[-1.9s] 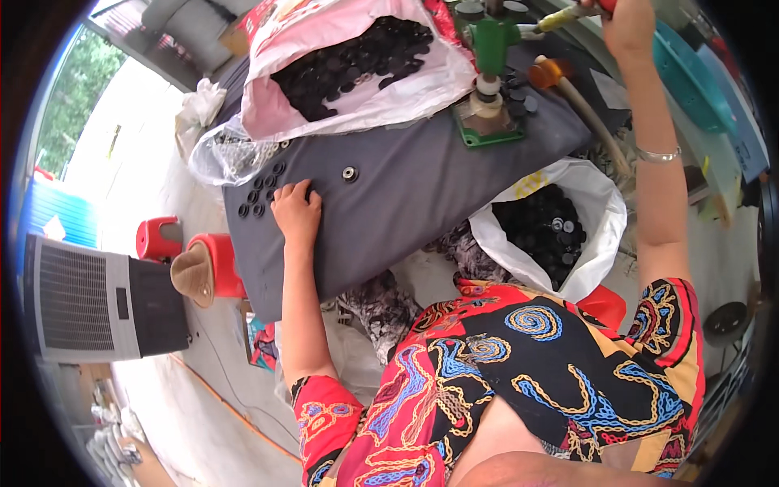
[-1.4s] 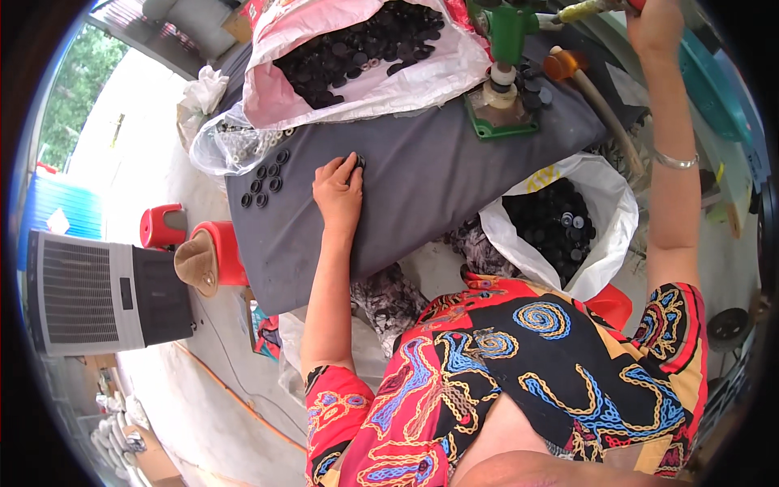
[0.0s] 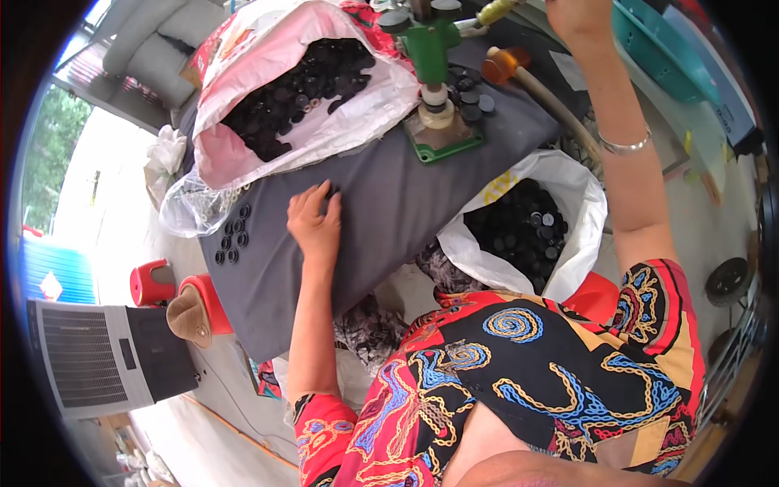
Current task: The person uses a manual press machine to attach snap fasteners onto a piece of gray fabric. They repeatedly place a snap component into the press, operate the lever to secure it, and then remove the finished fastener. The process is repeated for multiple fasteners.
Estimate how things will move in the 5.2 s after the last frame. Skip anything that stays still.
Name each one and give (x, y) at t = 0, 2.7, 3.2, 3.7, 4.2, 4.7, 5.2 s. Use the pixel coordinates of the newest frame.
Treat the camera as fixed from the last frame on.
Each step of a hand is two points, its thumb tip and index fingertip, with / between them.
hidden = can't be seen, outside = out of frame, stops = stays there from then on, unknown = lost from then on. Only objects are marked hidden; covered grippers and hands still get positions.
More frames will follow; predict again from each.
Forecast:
press lever with red knob: (499, 9) outside stops
orange-headed mallet: (536, 90) (529, 67) stops
pile of black snap buttons: (470, 95) (470, 95) (480, 105) (488, 122) (488, 126) (495, 125) (496, 131)
left hand: (337, 195)/(329, 181) (397, 192)/(398, 178) (395, 192)/(398, 180) (389, 194)/(395, 184) (389, 195)/(395, 184) (399, 181)/(399, 164) (453, 152)/(452, 125)
right hand: outside (485, 60)/(489, 53) (446, 93)/(440, 84) (412, 97)/(399, 91) (410, 98)/(398, 92) (444, 84)/(436, 82) (469, 102)/(461, 102)

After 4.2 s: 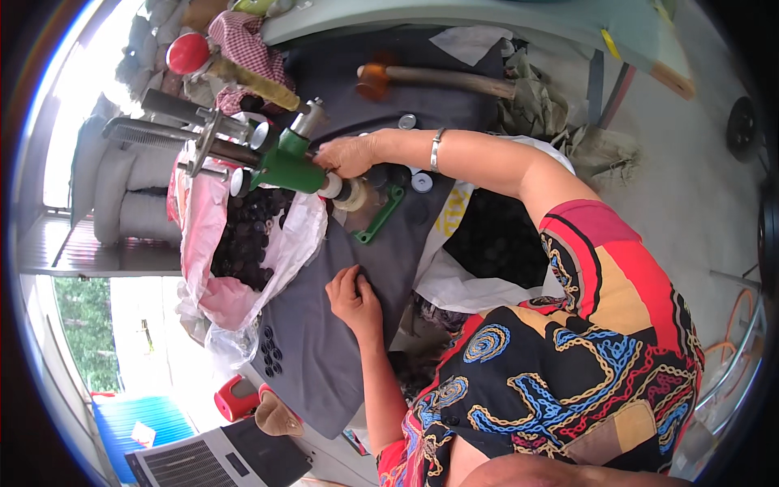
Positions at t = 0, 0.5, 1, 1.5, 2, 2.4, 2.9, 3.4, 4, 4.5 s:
pile of black snap buttons: (396, 178) (401, 177) (412, 178) (417, 168) (454, 194) hidden hidden hidden hidden hidden
left hand: (359, 278)/(358, 268) (358, 264)/(348, 251) (385, 217)/(367, 196) (414, 214)/(398, 188) (486, 239)/(471, 204) (472, 271)/(475, 256) (430, 305)/(428, 295) (298, 375)/(288, 369) (289, 337)/(272, 330) (290, 337)/(268, 328)
right hand: (331, 180)/(320, 180) (347, 153)/(342, 152) (379, 153)/(376, 155) (377, 149)/(371, 150) (455, 188)/(447, 187) (437, 122)/(429, 114) (466, 204)/(475, 200) (409, 281)/(418, 272) (309, 315)/(312, 309) (266, 232)/(266, 230)

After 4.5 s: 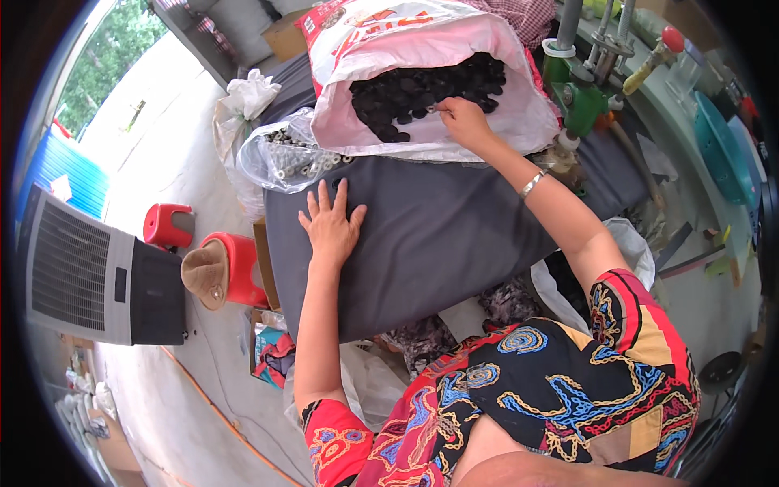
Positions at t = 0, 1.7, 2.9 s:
right hand: (443, 111)/(438, 109) (582, 213)/(582, 186) (591, 220)/(589, 206)

